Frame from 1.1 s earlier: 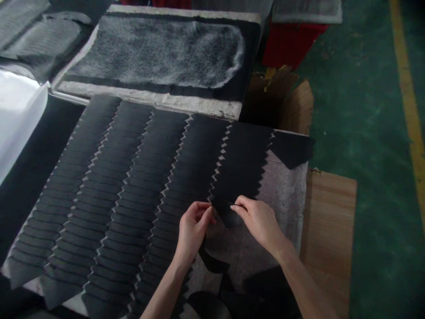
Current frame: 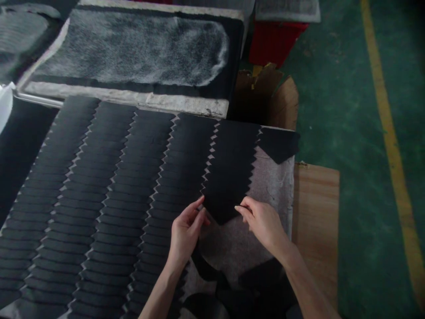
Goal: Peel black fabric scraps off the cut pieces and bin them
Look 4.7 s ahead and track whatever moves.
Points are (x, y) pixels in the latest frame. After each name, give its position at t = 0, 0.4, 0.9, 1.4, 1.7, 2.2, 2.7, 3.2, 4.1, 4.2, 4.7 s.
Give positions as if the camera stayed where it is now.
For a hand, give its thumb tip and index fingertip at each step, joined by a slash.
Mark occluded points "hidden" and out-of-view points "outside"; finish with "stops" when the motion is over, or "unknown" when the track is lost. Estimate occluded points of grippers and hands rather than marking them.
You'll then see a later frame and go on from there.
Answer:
black triangular fabric piece: (206, 269) (206, 269) (206, 269) (208, 261) (214, 246) (215, 228) (213, 220) (214, 221) (216, 220) (216, 220) (222, 219)
left hand: (205, 210)/(202, 198) (208, 210)/(205, 200) (207, 210)/(205, 200) (193, 207)/(198, 204) (196, 221)/(203, 213) (204, 216)/(201, 217) (200, 216)/(198, 214) (201, 232)/(207, 222) (199, 229)/(209, 214) stops
right hand: (237, 206)/(241, 215) (239, 205)/(243, 215) (239, 203)/(246, 208) (203, 266)/(209, 256) (215, 252)/(216, 257) (221, 222)/(222, 225) (221, 213)/(223, 217) (220, 212)/(222, 216) (221, 211)/(224, 215) (225, 212)/(230, 215) (239, 214)/(244, 222)

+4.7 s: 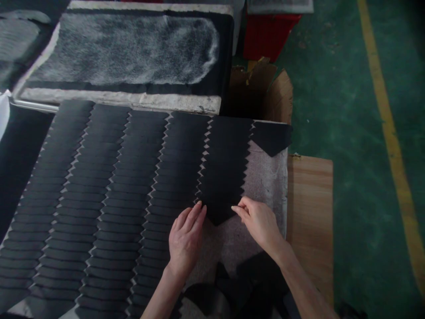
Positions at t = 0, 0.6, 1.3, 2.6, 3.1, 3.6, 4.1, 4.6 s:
black triangular fabric piece: (205, 299) (205, 299) (205, 299) (205, 299) (205, 299) (205, 299) (209, 305) (217, 241)
left hand: (198, 223)/(207, 208) (204, 219)/(209, 205) (195, 223)/(199, 210) (197, 219)/(205, 204) (198, 219)/(208, 204) (184, 254)/(194, 243) outside (205, 246)/(203, 247)
right hand: (235, 206)/(240, 214) (228, 210)/(235, 213) (210, 207)/(212, 212) (227, 205)/(231, 209) (228, 204)/(236, 207) (236, 277)/(229, 275) outside (227, 244)/(227, 244)

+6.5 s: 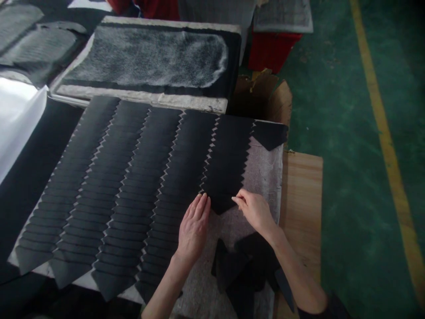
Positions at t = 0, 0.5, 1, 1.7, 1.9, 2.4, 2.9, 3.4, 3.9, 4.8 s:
black triangular fabric piece: (230, 265) (230, 265) (228, 271) (215, 229) (213, 214) (214, 211) (217, 211) (217, 210) (222, 209) (223, 209)
left hand: (201, 216)/(210, 198) (201, 217)/(212, 199) (204, 240)/(212, 231) (206, 223)/(205, 232) (203, 214)/(203, 216) (201, 215)/(203, 212) (201, 223)/(210, 207) (203, 223)/(210, 207) (202, 227)/(213, 208) (204, 221)/(215, 206)
right hand: (234, 197)/(237, 203) (239, 197)/(245, 198) (231, 272)/(239, 290) (225, 224)/(224, 227) (223, 208)/(221, 210) (223, 204)/(222, 206) (224, 202)/(226, 204) (223, 201)/(226, 205) (236, 203)/(236, 202) (236, 204)/(238, 207)

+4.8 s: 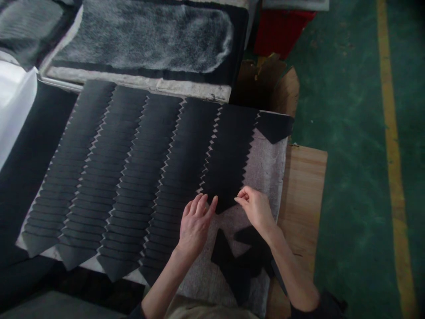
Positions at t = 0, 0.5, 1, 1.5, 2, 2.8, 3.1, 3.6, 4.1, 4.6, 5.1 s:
black triangular fabric piece: (239, 283) (239, 283) (243, 279) (241, 272) (228, 274) (214, 214) stops
left hand: (205, 213)/(216, 198) (206, 213)/(218, 200) (229, 287)/(237, 267) (239, 286)/(244, 286) (240, 284)/(243, 273) (205, 214)/(205, 212) (205, 214)/(203, 211) (202, 221)/(207, 215) (202, 221)/(209, 206) (201, 221)/(209, 206) (198, 225)/(206, 212)
right hand: (237, 198)/(239, 200) (250, 203)/(251, 204) (252, 260)/(260, 258) (247, 266)/(245, 263) (233, 279)/(233, 284) (222, 208)/(223, 211) (222, 207)/(223, 209) (222, 206)/(224, 208) (224, 204)/(226, 207) (227, 202)/(228, 209) (226, 205)/(228, 212)

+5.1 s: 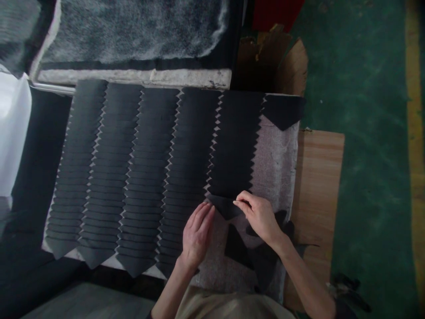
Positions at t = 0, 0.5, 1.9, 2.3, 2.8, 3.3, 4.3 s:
black triangular fabric piece: (225, 207) (222, 212) (225, 205) (228, 204) (230, 204) (233, 204) (228, 204)
left hand: (209, 221)/(216, 208) (210, 211)/(208, 207) (214, 206)/(213, 210) (217, 215)/(222, 202) (215, 213)/(224, 199) (216, 213)/(225, 201) (232, 247)/(226, 244)
right hand: (236, 201)/(239, 207) (232, 205)/(234, 209) (235, 198)/(237, 201) (237, 198)/(241, 200) (238, 198)/(244, 201) (249, 204)/(254, 201) (241, 240)/(238, 235)

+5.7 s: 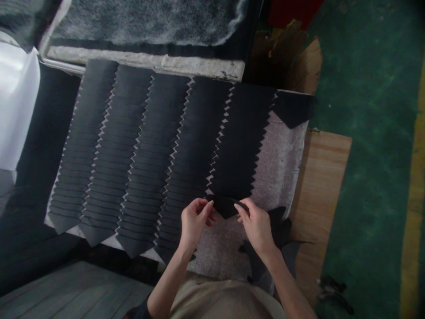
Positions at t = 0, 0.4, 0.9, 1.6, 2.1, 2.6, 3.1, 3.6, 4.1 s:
black triangular fabric piece: (225, 206) (225, 204) (226, 204) (228, 203) (231, 203) (235, 201) (228, 202) stops
black triangular fabric piece: (254, 261) (254, 261) (254, 261) (254, 261) (254, 261) (254, 261) (254, 255) (252, 255) (229, 227)
left hand: (213, 201)/(210, 206) (215, 198)/(212, 206) (215, 197)/(212, 205) (215, 213)/(221, 204) (214, 214)/(225, 202) (217, 212)/(231, 200) (221, 222)/(231, 210) (229, 246)/(236, 239) (218, 224)/(212, 226)
right hand: (237, 205)/(237, 208) (238, 202)/(238, 206) (238, 202)/(238, 205) (238, 200)/(239, 204) (243, 200)/(244, 204) (253, 200)/(257, 200) (258, 262)/(262, 256) (249, 270)/(250, 269) (239, 225)/(244, 229)

